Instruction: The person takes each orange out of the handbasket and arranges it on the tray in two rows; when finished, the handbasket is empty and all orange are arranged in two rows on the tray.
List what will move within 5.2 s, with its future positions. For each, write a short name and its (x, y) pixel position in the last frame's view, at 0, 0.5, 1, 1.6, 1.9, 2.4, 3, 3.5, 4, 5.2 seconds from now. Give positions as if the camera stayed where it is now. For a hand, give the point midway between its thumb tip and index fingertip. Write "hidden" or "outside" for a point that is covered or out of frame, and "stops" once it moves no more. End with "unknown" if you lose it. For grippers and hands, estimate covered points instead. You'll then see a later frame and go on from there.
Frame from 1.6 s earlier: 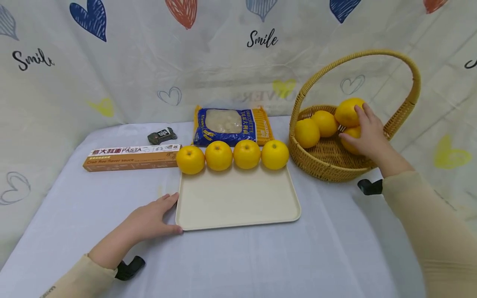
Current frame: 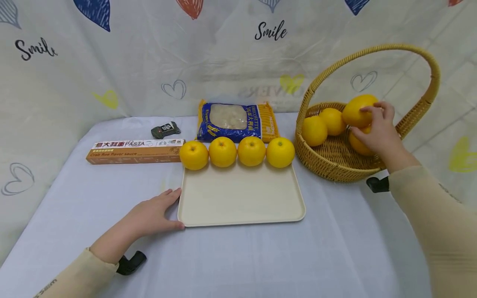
orange: (359, 111) (359, 112) (357, 114) (358, 116) (354, 123) (324, 132) (254, 145) (200, 167) (194, 176) (191, 179)
right hand: (366, 117) (367, 115) (369, 112) (370, 112) (365, 121) (330, 135) (262, 139) (204, 164) (199, 173) (197, 176)

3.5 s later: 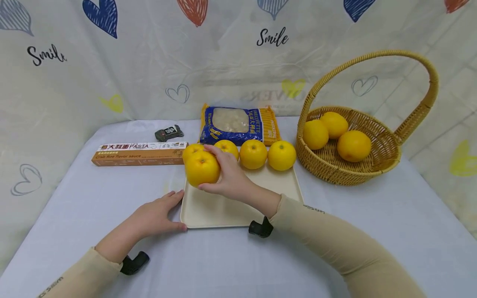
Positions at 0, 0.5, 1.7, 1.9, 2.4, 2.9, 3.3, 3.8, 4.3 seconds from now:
orange: (203, 169) (197, 177) (194, 181) stops
right hand: (207, 166) (201, 174) (200, 178) (202, 178) (255, 150) (352, 131) (355, 139) stops

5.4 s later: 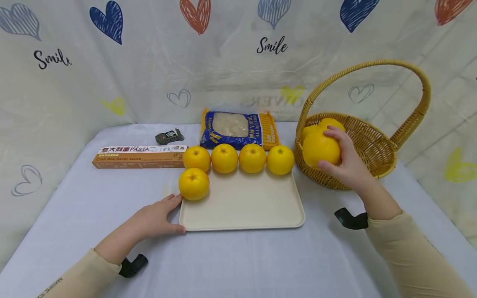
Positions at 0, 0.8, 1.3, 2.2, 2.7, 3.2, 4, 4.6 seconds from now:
orange: (321, 149) (253, 169) (238, 174) (227, 179) stops
right hand: (326, 146) (258, 164) (243, 172) (234, 179) (232, 181) (231, 182) (303, 138) (317, 133)

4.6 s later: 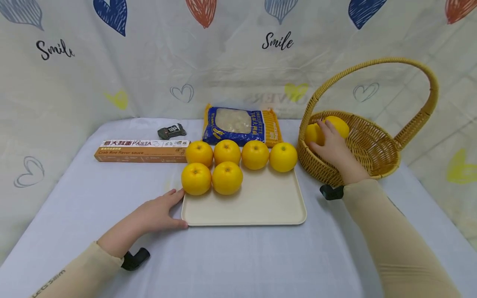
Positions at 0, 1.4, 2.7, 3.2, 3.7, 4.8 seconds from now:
orange: (315, 136) (321, 134) (266, 166) (259, 176) stops
right hand: (321, 131) (330, 131) (275, 165) (267, 174) (266, 175) (344, 127)

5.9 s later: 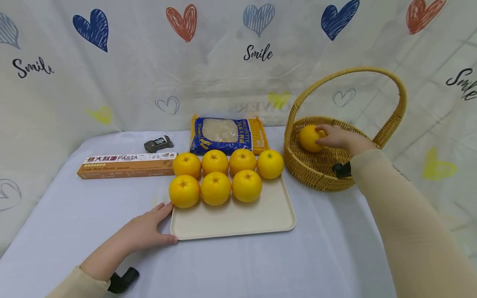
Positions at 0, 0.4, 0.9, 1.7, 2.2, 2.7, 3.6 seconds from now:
orange: (312, 138) (311, 140) (309, 145) (309, 148) (318, 141) (306, 149) hidden
right hand: (321, 136) (320, 137) (314, 140) (314, 146) (326, 136) (316, 145) unknown

